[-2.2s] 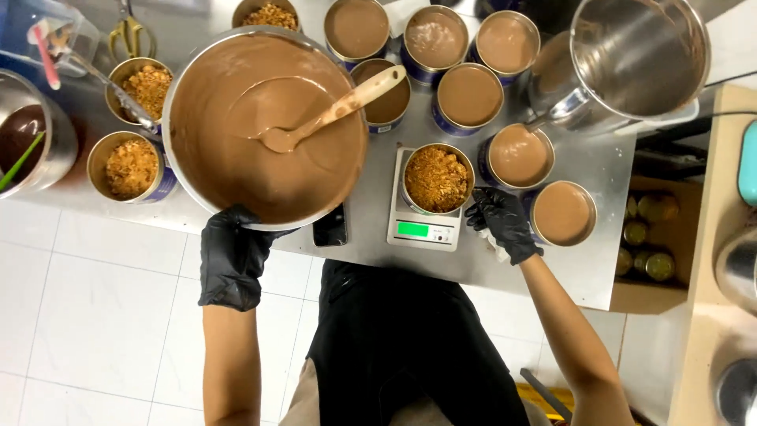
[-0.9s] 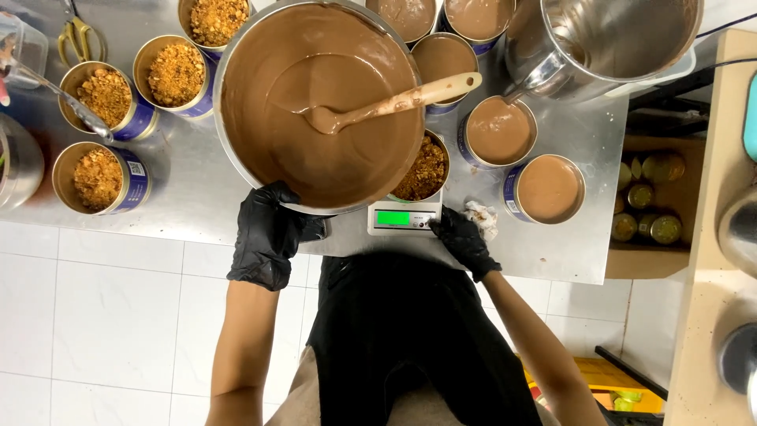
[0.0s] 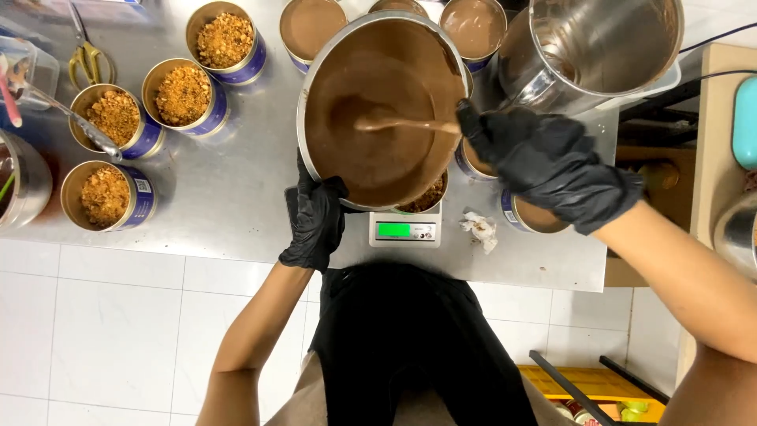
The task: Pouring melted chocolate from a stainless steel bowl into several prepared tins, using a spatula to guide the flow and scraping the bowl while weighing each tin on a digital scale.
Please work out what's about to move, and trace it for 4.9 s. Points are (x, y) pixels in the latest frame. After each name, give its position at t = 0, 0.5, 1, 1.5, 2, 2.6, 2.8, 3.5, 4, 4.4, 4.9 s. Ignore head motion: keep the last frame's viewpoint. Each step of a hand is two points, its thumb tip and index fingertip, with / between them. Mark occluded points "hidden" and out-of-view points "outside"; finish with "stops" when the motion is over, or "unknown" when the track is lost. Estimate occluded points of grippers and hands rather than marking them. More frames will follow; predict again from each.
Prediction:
wooden-handled spatula: (420, 124) (462, 138) (473, 168) (459, 153) (488, 163) (476, 130) (464, 149) (482, 139) (459, 164) (481, 193) (481, 125)
left hand: (333, 185)/(320, 147) (333, 180)/(301, 129) (333, 171)/(304, 128) (333, 170)/(305, 127) (332, 163)/(305, 132) (336, 166)/(307, 126) (335, 171)/(305, 120) (335, 167)/(302, 128) stops
right hand: (486, 139)/(471, 114) (526, 173)/(512, 154) (549, 213)/(538, 193) (520, 196)/(509, 177) (566, 222)/(553, 194) (534, 189)/(523, 158) (527, 196)/(515, 177) (549, 198)/(539, 166) (526, 210)/(518, 192) (562, 236)/(547, 215) (552, 184)/(543, 163)

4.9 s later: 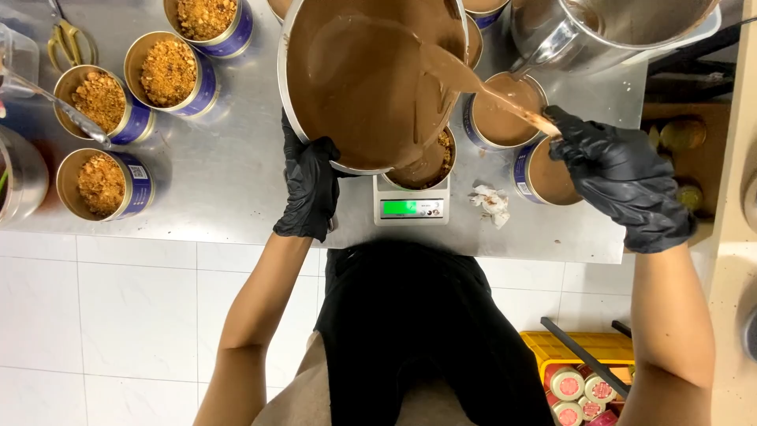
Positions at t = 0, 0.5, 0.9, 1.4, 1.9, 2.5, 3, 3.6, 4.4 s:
wooden-handled spatula: (487, 91) (460, 142) (493, 142) (486, 87) (474, 139) (494, 151) (469, 123) (496, 130) (493, 165)
right hand: (567, 156)/(557, 134) (531, 181)/(526, 173) (584, 192)/(570, 171) (566, 156)/(544, 112) (546, 187)/(537, 168) (582, 199)/(571, 178) (546, 164)/(537, 147) (576, 185)/(567, 158) (583, 209)/(570, 200)

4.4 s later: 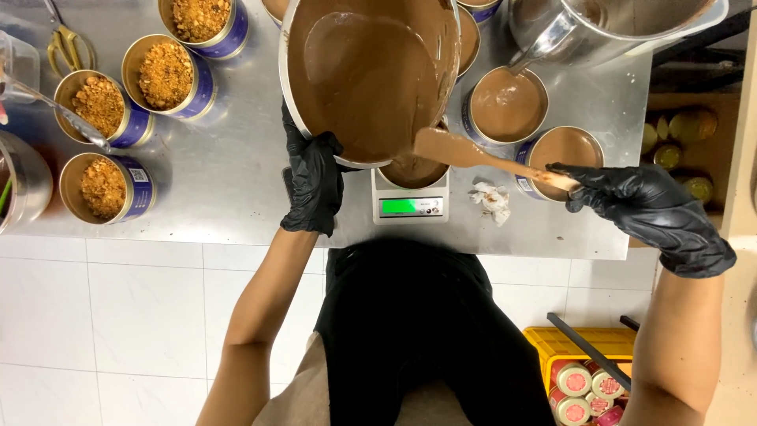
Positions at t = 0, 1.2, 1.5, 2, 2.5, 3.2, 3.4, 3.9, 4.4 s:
wooden-handled spatula: (494, 161) (479, 157) (484, 167) (482, 160) (488, 151) (474, 159) (489, 167) (485, 151) (475, 167)
right hand: (586, 204)/(573, 195) (552, 198)/(542, 173) (555, 205)/(544, 183) (555, 196)/(539, 174) (565, 200)/(557, 177) (551, 198)/(539, 176) (559, 204)/(550, 179) (555, 185)/(545, 167) (554, 201)/(536, 176)

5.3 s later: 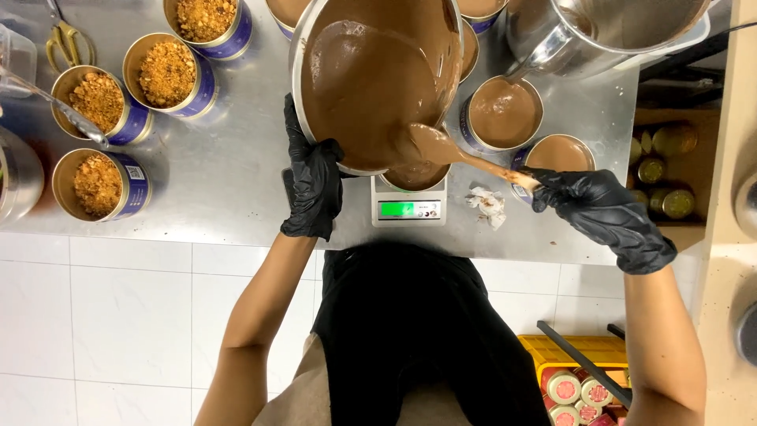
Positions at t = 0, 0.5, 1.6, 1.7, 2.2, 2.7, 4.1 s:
steel bowl of melted chocolate: (376, 75) (361, 74) (361, 79) (361, 80) (354, 71) (340, 59) (345, 94)
wooden-handled spatula: (472, 160) (487, 163) (497, 138) (499, 127) (472, 151) (450, 172) (208, 189)
left hand: (330, 151)/(289, 100) (316, 150)/(283, 100) (318, 150)/(296, 105) (320, 152)/(299, 104) (313, 143)/(302, 109) (308, 133)/(281, 93) (298, 171)/(300, 168)
right hand: (550, 200)/(537, 190) (563, 205)/(556, 180) (576, 189)/(570, 171) (573, 180)/(568, 155) (514, 203)/(514, 183) (505, 220)/(500, 200) (502, 131)/(499, 92)

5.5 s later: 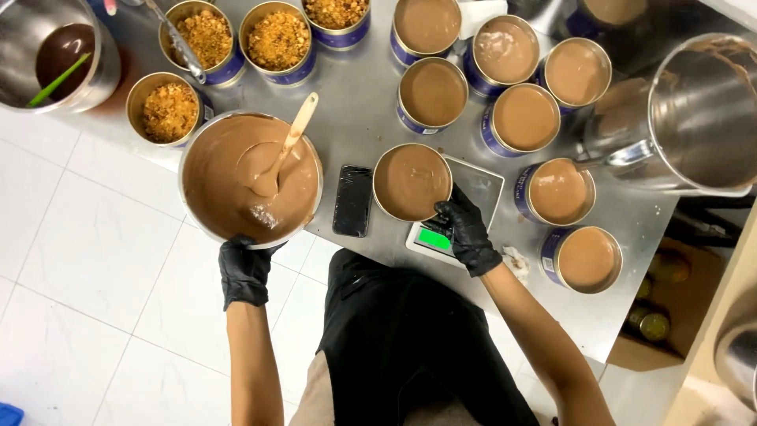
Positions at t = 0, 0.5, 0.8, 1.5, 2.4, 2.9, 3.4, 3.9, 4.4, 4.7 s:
steel bowl of melted chocolate: (251, 179) (240, 190) (239, 194) (242, 196) (239, 177) (353, 106) (442, 114) (438, 117) (442, 120) (473, 128)
wooden-handled spatula: (286, 146) (286, 146) (286, 146) (286, 146) (286, 146) (286, 146) (286, 146) (286, 146) (286, 146) (504, 165)
purple tin with gold rim: (412, 182) (348, 105) (351, 108) (359, 77) stops
purple tin with gold rim: (278, 41) (278, 41) (278, 41) (278, 41) (427, 135) (529, 225) stops
crumpled white tissue: (515, 263) (515, 263) (515, 263) (515, 263) (515, 263) (515, 263) (513, 269) (518, 270) (545, 278) (545, 278)
left hand: (247, 239)/(247, 218) (243, 251)/(246, 228) (240, 252)/(245, 230) (236, 252)/(249, 234) (232, 243)/(243, 231) (310, 183)/(317, 174) (379, 175)/(382, 169) (377, 180)/(379, 172) (381, 184)/(383, 168) (400, 174)/(402, 159)
right hand: (439, 206)/(441, 178) (378, 131)/(379, 114) (371, 129)/(375, 111) (310, 97)/(303, 99) (469, 157)/(474, 161) (507, 231)/(499, 229) (503, 280)/(522, 254) (504, 281)/(522, 260) (538, 270)/(546, 248) (611, 205)/(615, 166)

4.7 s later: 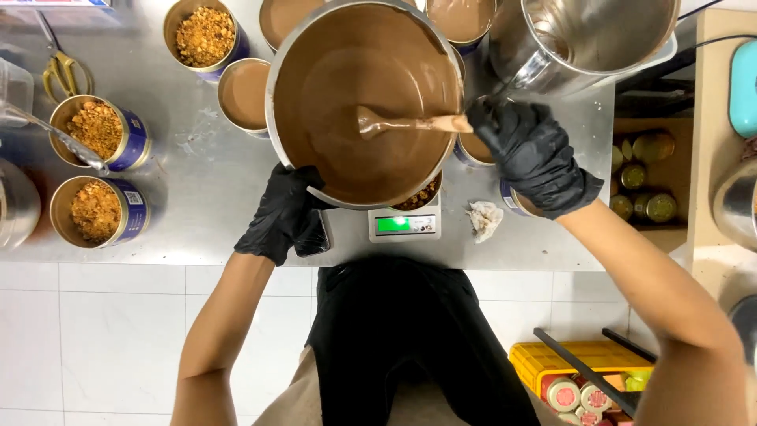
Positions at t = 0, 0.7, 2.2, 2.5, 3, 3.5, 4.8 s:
steel bowl of melted chocolate: (364, 104) (384, 104) (388, 102) (387, 101) (395, 101) (385, 96) (383, 94)
wooden-handled spatula: (423, 123) (468, 66) (451, 186) (478, 157) (455, 182) (483, 162) (477, 162)
left hand: (314, 176)/(314, 162) (321, 168)/(294, 125) (324, 161)/(301, 124) (324, 157)/(301, 122) (331, 158)/(311, 123) (321, 154)/(324, 130) (322, 150)/(318, 129)
right hand: (504, 127)/(484, 91) (560, 150)/(541, 77) (525, 233)/(511, 210) (544, 224)/(537, 201) (525, 217)/(506, 202) (562, 238)/(545, 205) (555, 224)/(544, 208)

